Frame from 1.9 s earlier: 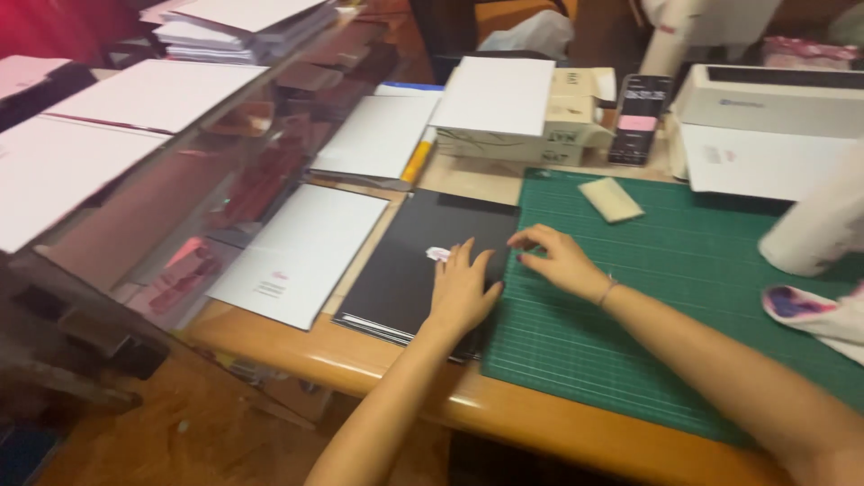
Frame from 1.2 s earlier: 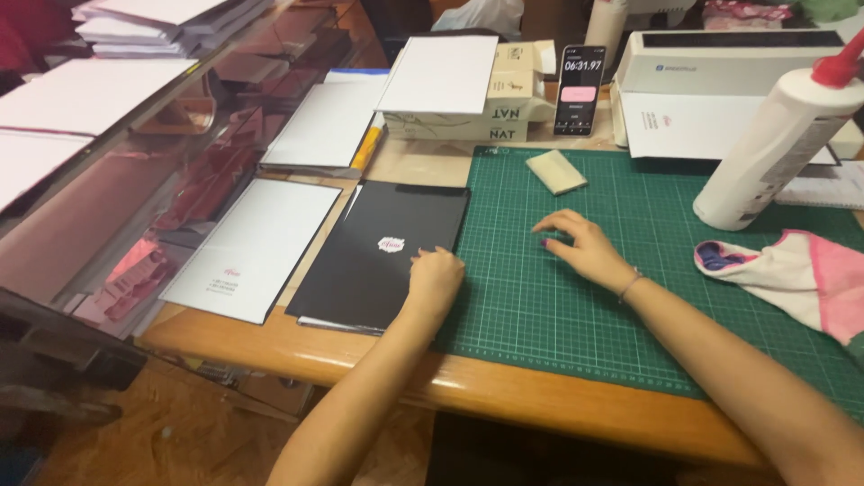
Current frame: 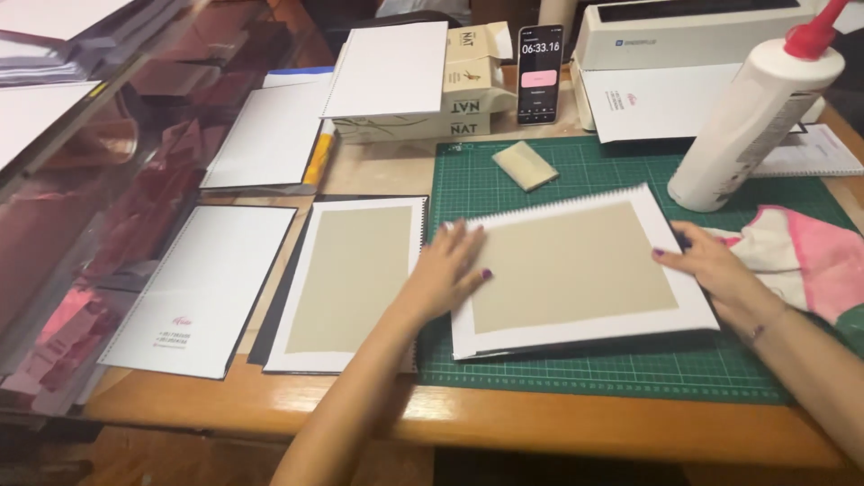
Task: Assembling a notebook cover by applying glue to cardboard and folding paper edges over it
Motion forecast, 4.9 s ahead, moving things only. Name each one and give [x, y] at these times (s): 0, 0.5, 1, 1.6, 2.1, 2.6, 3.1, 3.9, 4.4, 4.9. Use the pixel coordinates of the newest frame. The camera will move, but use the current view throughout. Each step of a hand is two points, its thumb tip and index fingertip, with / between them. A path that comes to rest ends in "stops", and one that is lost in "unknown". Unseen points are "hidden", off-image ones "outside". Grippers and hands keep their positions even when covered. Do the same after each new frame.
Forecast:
black notebook cover with grey cardboard inside: [574, 273] [570, 288] [558, 288] stops
left hand: [488, 272]/[480, 227] [495, 280]/[495, 243] [483, 241]/[477, 201] [419, 118]/[422, 90] [412, 113]/[419, 103] [412, 111]/[412, 100] [411, 113]/[410, 101] [410, 112]/[412, 99] [404, 88]/[407, 81] [432, 70]/[430, 72]
right hand: [652, 256]/[656, 230] [636, 275]/[627, 241] [591, 242]/[581, 215] [427, 107]/[419, 88] [425, 109]/[423, 98] [429, 111]/[423, 97] [429, 111]/[420, 96] [435, 108]/[427, 100] [456, 44]/[452, 43] [450, 74]/[445, 70]

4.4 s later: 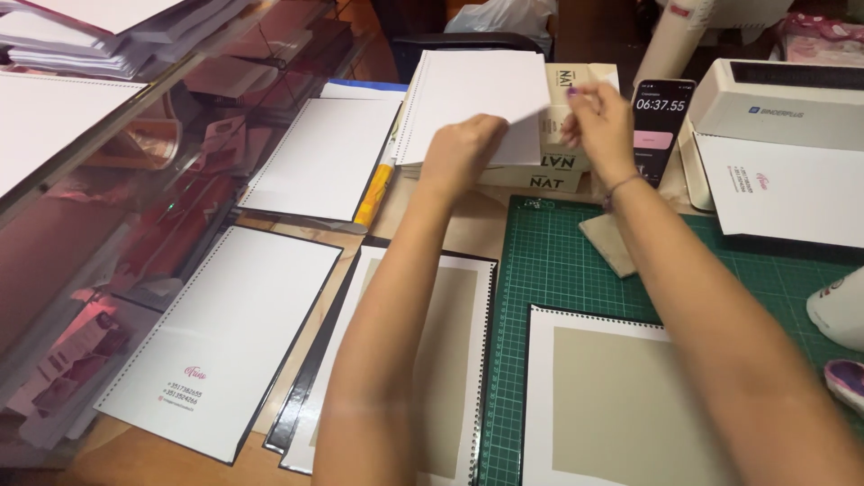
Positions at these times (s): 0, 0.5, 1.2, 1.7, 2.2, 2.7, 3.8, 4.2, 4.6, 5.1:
white punched sheet with pink logo: hidden hidden hidden hidden hidden hidden hidden [540, 441] [699, 438] [702, 448]
blank white punched sheet: [477, 104] [487, 110] [481, 112] [475, 115] [477, 117] [479, 112] [391, 246] [498, 370] [460, 382] [406, 354]
left hand: [497, 138]/[501, 131] [535, 122]/[528, 121] [515, 122]/[523, 88] [555, 146]/[536, 151] [564, 150]/[538, 154] [546, 123]/[531, 131] [295, 191]/[299, 202] outside outside/[480, 473] [477, 441]/[462, 395]
right hand: [572, 96]/[566, 94] [557, 130]/[551, 124] [556, 150]/[555, 133] [563, 136]/[564, 138] [560, 139]/[563, 132] [564, 153]/[567, 134] [510, 215]/[544, 125] [602, 283]/[606, 298] [827, 475]/[793, 456] outside

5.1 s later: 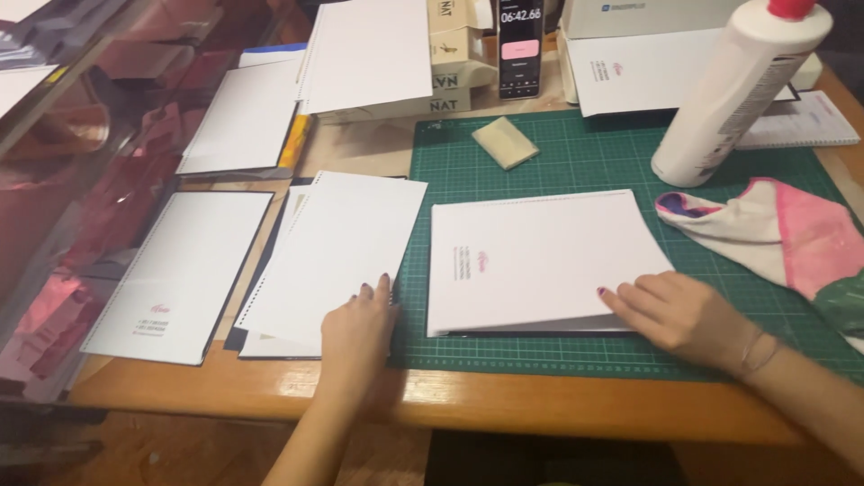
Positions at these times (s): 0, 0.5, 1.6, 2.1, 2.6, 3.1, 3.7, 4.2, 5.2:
black notebook cover with grey cardboard inside: [547, 328] [547, 328] [536, 203] [533, 196] [537, 196] [535, 195] [543, 194] [539, 194] [529, 206]
white punched sheet with pink logo: [547, 262] [552, 260] [550, 238] stops
left hand: [396, 308]/[380, 276] [482, 271]/[469, 235] [440, 204]/[447, 198] [439, 205]/[448, 203] stops
right hand: [629, 301]/[604, 292] [636, 268]/[625, 231] [646, 204]/[642, 180] [652, 201]/[641, 183] [655, 202]/[646, 189] [656, 201]/[647, 181] [653, 204]/[643, 181] stops

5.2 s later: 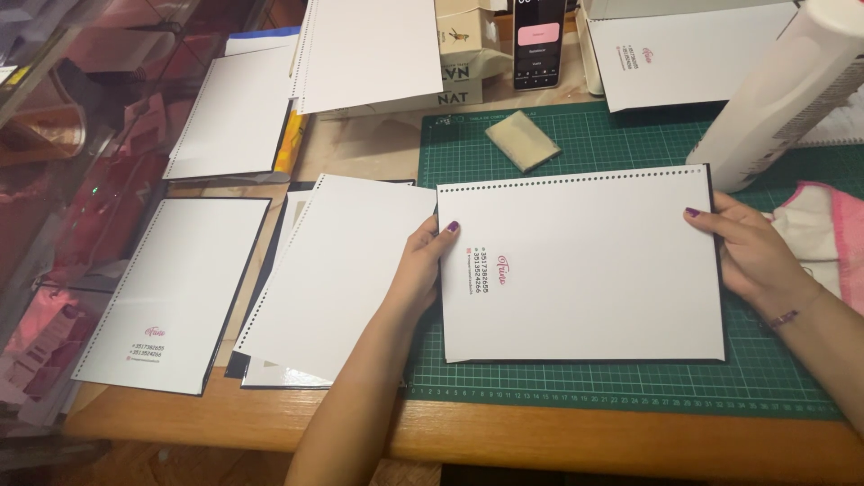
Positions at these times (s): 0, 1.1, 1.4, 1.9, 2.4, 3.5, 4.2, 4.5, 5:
black notebook cover with grey cardboard inside: [581, 267] [587, 276] [587, 275] [588, 283] [586, 290] hidden hidden hidden hidden
white punched sheet with pink logo: [578, 265] [589, 273] [587, 271] [589, 280] [587, 288] stops
beige sponge pad: [522, 140] [522, 140] [522, 140] [522, 140] [522, 140] [518, 140] [640, 179] [640, 179] [617, 170]
left hand: [455, 227]/[465, 220] [490, 244]/[488, 219] [529, 296]/[530, 248] [532, 302]/[533, 253] [536, 326]/[532, 262] [531, 319]/[526, 263] [537, 318]/[530, 254] [558, 381]/[566, 295] [548, 339]/[545, 270]
right hand: [686, 214]/[672, 193] [677, 225]/[680, 188] [683, 221]/[686, 189] [711, 226]/[696, 207] [648, 250]/[642, 198] [514, 169]/[525, 136] [662, 207]/[666, 160] [658, 204]/[660, 161] [629, 197]/[623, 162]

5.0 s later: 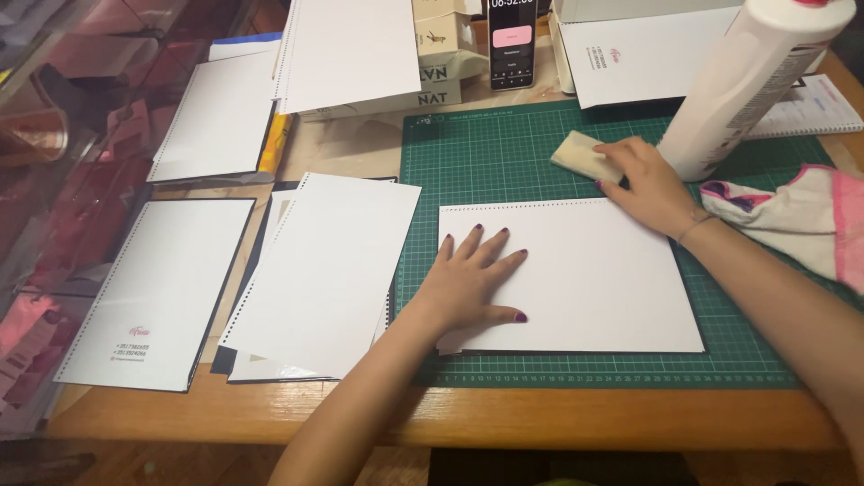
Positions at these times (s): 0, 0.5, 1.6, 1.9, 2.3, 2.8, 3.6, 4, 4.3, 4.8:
black notebook cover with grey cardboard inside: hidden hidden [565, 280] [565, 280] [565, 280] [565, 280] [571, 294] stops
white punched sheet with pink logo: [562, 275] [562, 275] [481, 204] [432, 182] [410, 171] [420, 164] [427, 173] [420, 175] stops
beige sponge pad: [589, 158] [595, 159] [595, 159] [581, 154] [577, 145] stops
white glue bottle with red nozzle: [743, 84] [743, 84] [743, 84] [743, 84] [743, 84] [743, 84] [743, 84] [743, 84] [731, 91] [641, 136]
left hand: [527, 320]/[523, 255] [523, 311]/[515, 246] [393, 211]/[371, 185] [351, 193]/[338, 171] [334, 178]/[321, 161] [345, 165]/[323, 145] [332, 191]/[313, 158] [492, 258]/[485, 242] [524, 298]/[512, 240] [474, 231]/[481, 199]
right hand: [601, 185]/[595, 152] [536, 216]/[523, 191] [602, 134]/[587, 110] [578, 180]/[584, 144] [582, 177]/[571, 153] [556, 238]/[545, 211] [555, 282]/[539, 238] [671, 141]/[779, 94] [676, 119]/[782, 75] [641, 127]/[654, 111]

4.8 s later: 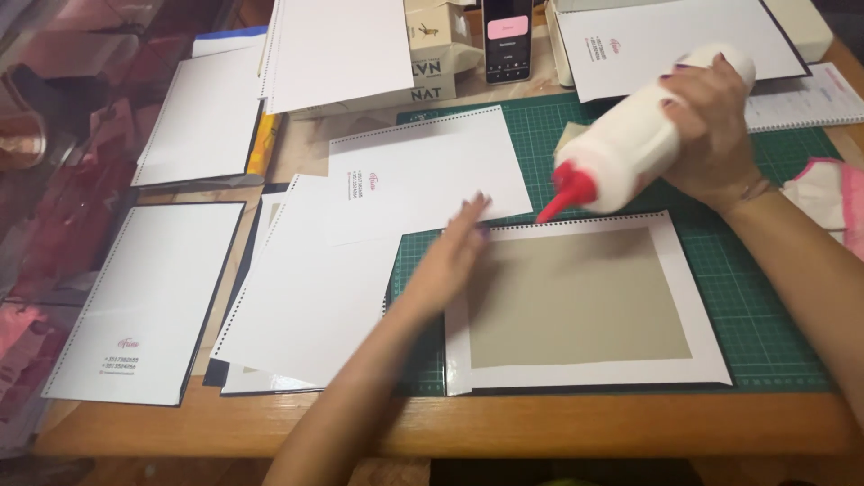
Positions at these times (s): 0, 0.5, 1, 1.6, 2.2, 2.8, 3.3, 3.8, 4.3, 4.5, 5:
white glue bottle with red nozzle: [651, 131] [589, 75] [571, 73] [518, 69] [479, 84] [473, 86] [484, 87] [515, 82] [551, 80] [561, 80] [597, 78]
left hand: [479, 235]/[485, 200] [561, 198]/[528, 101] [537, 184]/[489, 96] [568, 328]/[577, 268] stops
right hand: [653, 123]/[668, 107] [566, 93]/[547, 100] [498, 127]/[554, 68] [491, 101]/[507, 52] [451, 112]/[461, 67] [448, 115]/[455, 72] [458, 114]/[465, 72] [493, 115]/[500, 69] [525, 114]/[532, 69] [532, 112]/[542, 67] [563, 107]/[578, 59]

